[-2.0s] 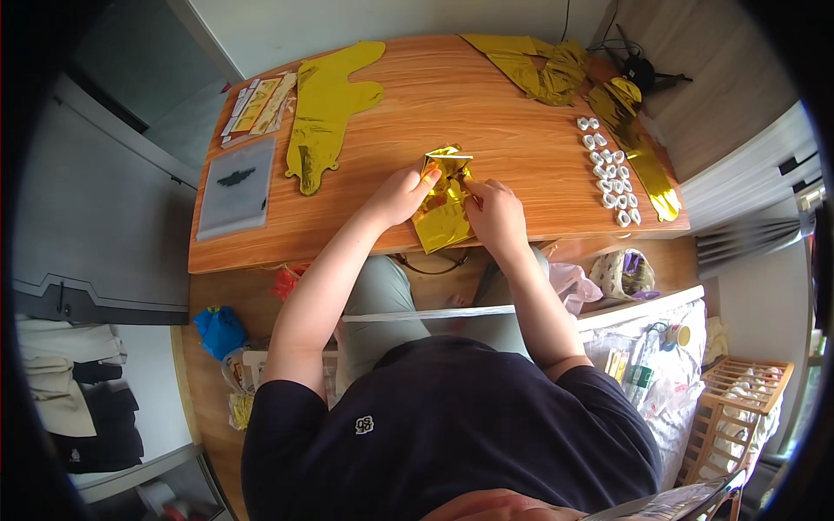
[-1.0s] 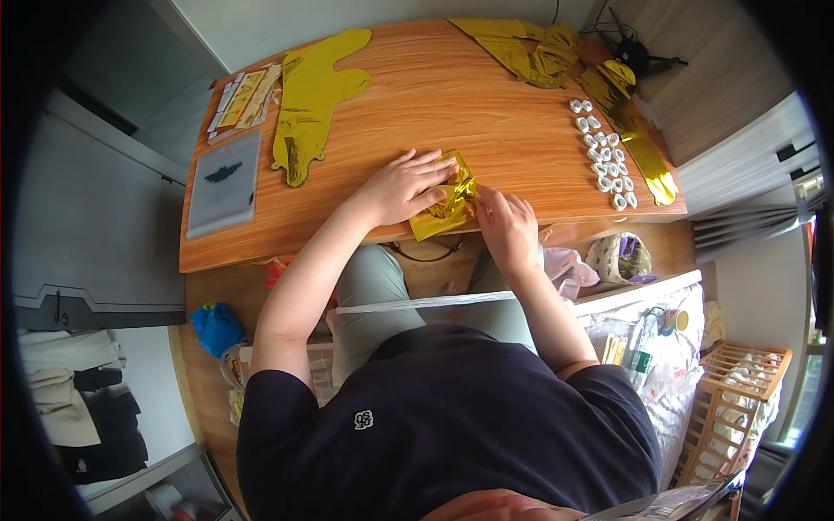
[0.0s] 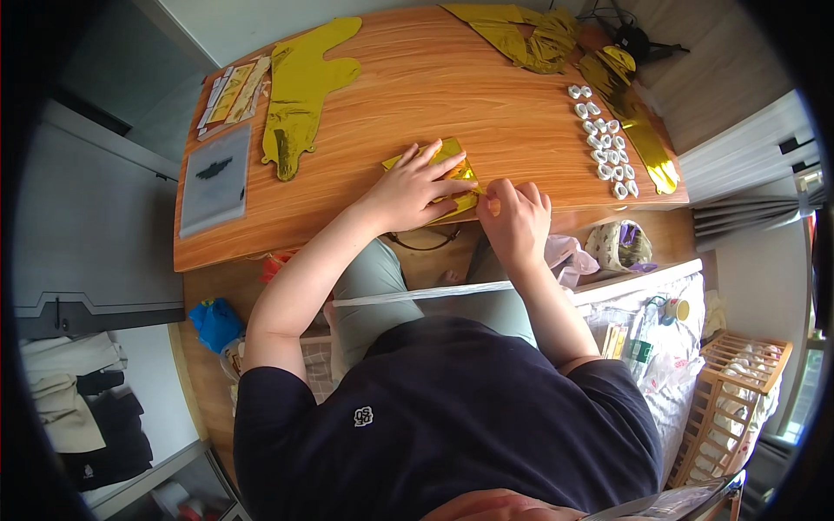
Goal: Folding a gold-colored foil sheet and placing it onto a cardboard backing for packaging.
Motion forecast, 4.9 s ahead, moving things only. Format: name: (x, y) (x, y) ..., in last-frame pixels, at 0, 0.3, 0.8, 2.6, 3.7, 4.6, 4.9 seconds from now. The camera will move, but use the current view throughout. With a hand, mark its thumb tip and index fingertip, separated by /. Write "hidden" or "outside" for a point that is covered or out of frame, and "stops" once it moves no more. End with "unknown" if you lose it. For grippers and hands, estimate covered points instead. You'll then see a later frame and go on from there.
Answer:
folded gold foil sheet: (443, 180) (442, 178) (442, 180) (429, 180) (432, 178) (432, 173) (425, 172)
left hand: (457, 209)/(474, 186) (456, 209)/(472, 188) (455, 208)/(471, 190) (411, 188)/(395, 163) (410, 158)/(392, 132) (406, 180)/(409, 160) (407, 174)/(390, 145)
right hand: (489, 198)/(493, 193) (493, 203)/(495, 196) (495, 211)/(490, 200) (448, 207)/(426, 179) (448, 159)/(446, 146) (440, 175)/(434, 157) (435, 183)/(426, 165)

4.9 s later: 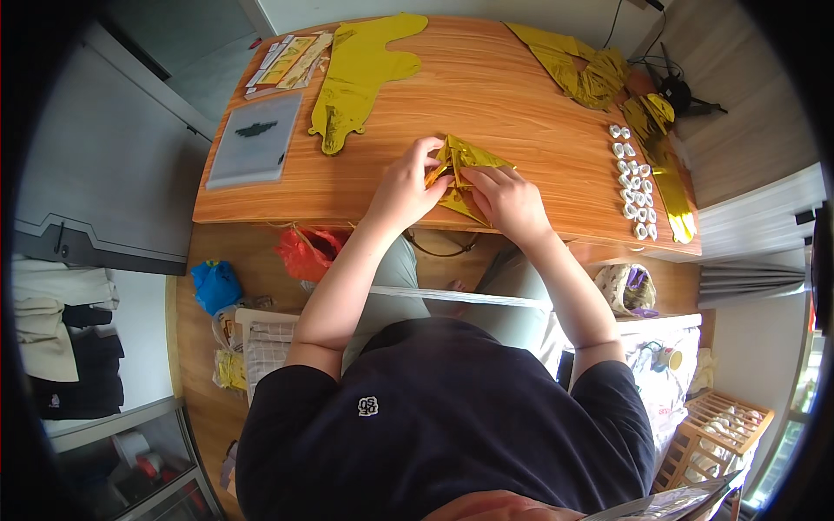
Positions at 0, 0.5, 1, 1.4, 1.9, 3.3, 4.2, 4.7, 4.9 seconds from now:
left hand: (449, 175)/(440, 144) (435, 183)/(428, 179) (434, 188)/(430, 183) (439, 188)/(432, 181) (442, 247)/(443, 214) (468, 255)/(448, 215) (353, 111)/(352, 103) (322, 65)/(313, 61) (325, 67)/(318, 69)
right hand: (474, 189)/(468, 170) (475, 186)/(470, 167) (467, 179)/(463, 162) (448, 180)/(444, 168) (445, 185)/(444, 178) (469, 198)/(444, 185) (447, 231)/(447, 196) (450, 244)/(445, 210) (448, 240)/(445, 207)

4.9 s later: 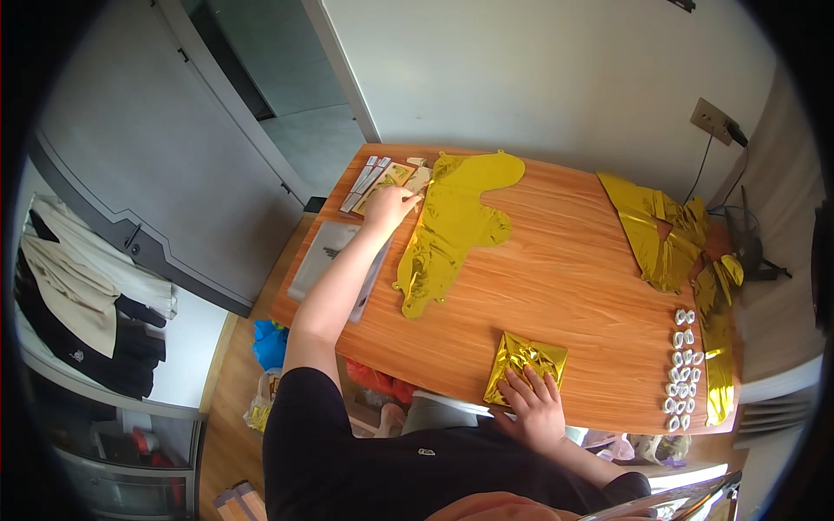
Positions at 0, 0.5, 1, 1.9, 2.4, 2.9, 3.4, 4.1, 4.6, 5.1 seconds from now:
folded gold foil sheet: (526, 367) (525, 368) (543, 375) hidden hidden (579, 385) stops
cardboard backing card: (391, 182) (391, 188) (388, 178) (503, 333) (506, 344) (512, 349) (514, 348) (520, 345) (533, 346) (528, 355)
left hand: (419, 200)/(412, 199) (417, 191)/(407, 195) (361, 179)/(355, 176) (467, 319)/(466, 307) (475, 322)/(486, 309) (471, 338)/(480, 332) (470, 330)/(476, 328) (476, 329)/(487, 323) (500, 342)/(503, 333) (391, 392)/(395, 390)
right hand: (496, 412)/(502, 385) (494, 406)/(501, 381) (517, 413)/(521, 389) unknown

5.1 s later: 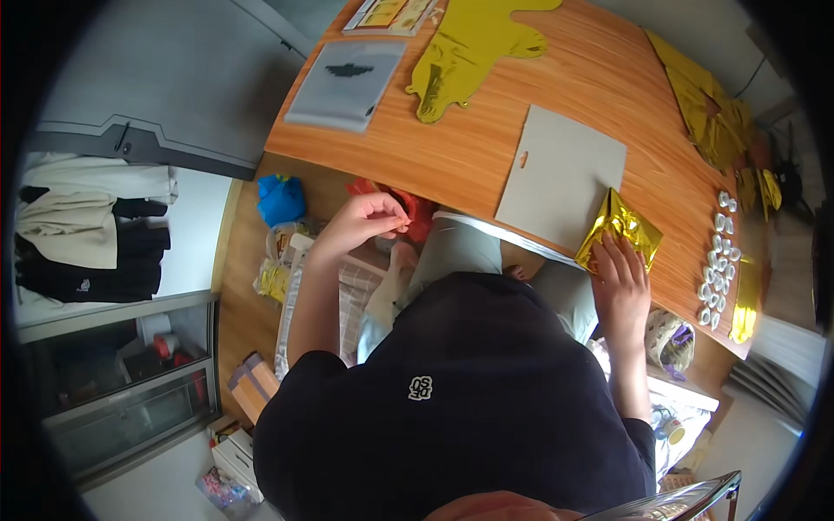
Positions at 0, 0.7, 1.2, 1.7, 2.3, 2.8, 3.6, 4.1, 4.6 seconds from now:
folded gold foil sheet: (619, 234) (620, 238) (602, 243) (646, 243) (577, 177) (569, 181) (557, 181) stops
small white ribbon coil: hidden hidden (706, 289) (623, 172) hidden hidden hidden hidden hidden
left hand: (399, 219)/(403, 217) (446, 273)/(458, 263) (694, 294)/(702, 288) (616, 178)/(608, 167) (535, 174)/(540, 141) (539, 186)/(550, 148) (534, 205)/(558, 145) (521, 217)/(554, 144) (527, 182)/(524, 113)
right hand: (600, 270)/(601, 242) (598, 274)/(597, 250) (590, 274)/(591, 247) (649, 281)/(650, 270) (602, 166)/(602, 152) (596, 175)/(608, 141) (551, 195)/(572, 145) (543, 209)/(570, 146) (540, 209)/(566, 147)

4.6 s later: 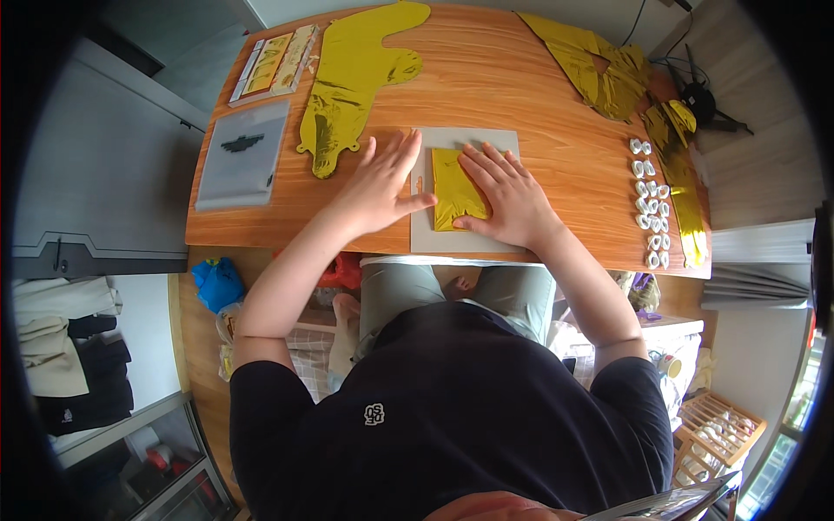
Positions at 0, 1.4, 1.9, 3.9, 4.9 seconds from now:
folded gold foil sheet: (463, 190) (478, 194) (481, 191) (467, 158) (471, 182)
left hand: (435, 200)/(416, 134) (489, 203)/(497, 149) (492, 213)/(502, 163) (509, 199)/(501, 147) (457, 218)/(465, 151)
right hand: (456, 222)/(466, 154) (476, 207)/(479, 141) (505, 227)/(503, 149) (471, 153)/(481, 117) (457, 200)/(457, 136)

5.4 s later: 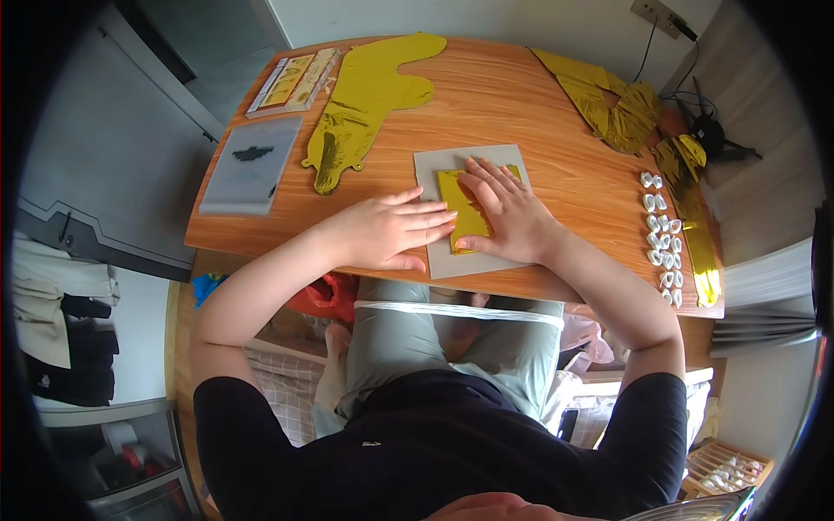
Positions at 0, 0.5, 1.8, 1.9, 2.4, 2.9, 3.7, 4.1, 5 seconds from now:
folded gold foil sheet: (472, 208) (475, 208) (482, 195) (483, 194) (480, 194) (487, 189) (505, 175) (513, 168) (519, 169)
cardboard backing card: (474, 211) (474, 211) (474, 211) (474, 211) (474, 211) (496, 190) (513, 175) (520, 169) (522, 169)
clear plastic bag: (250, 165) (250, 165) (252, 168) (254, 168) (249, 171) (252, 169) (382, 198) (395, 199) (415, 199)
left hand: (423, 269)/(451, 227) (363, 204)/(365, 166) (249, 172)/(251, 162) (251, 171)/(252, 161) (242, 161)/(241, 158) (268, 155)/(268, 140) (426, 216)/(429, 167) (435, 230)/(457, 185) (454, 221)/(442, 147)
right hand: (458, 244)/(465, 172) (465, 258)/(468, 175) (464, 241)/(481, 164) (464, 240)/(482, 164) (462, 239)/(479, 164) (466, 230)/(492, 158) unknown

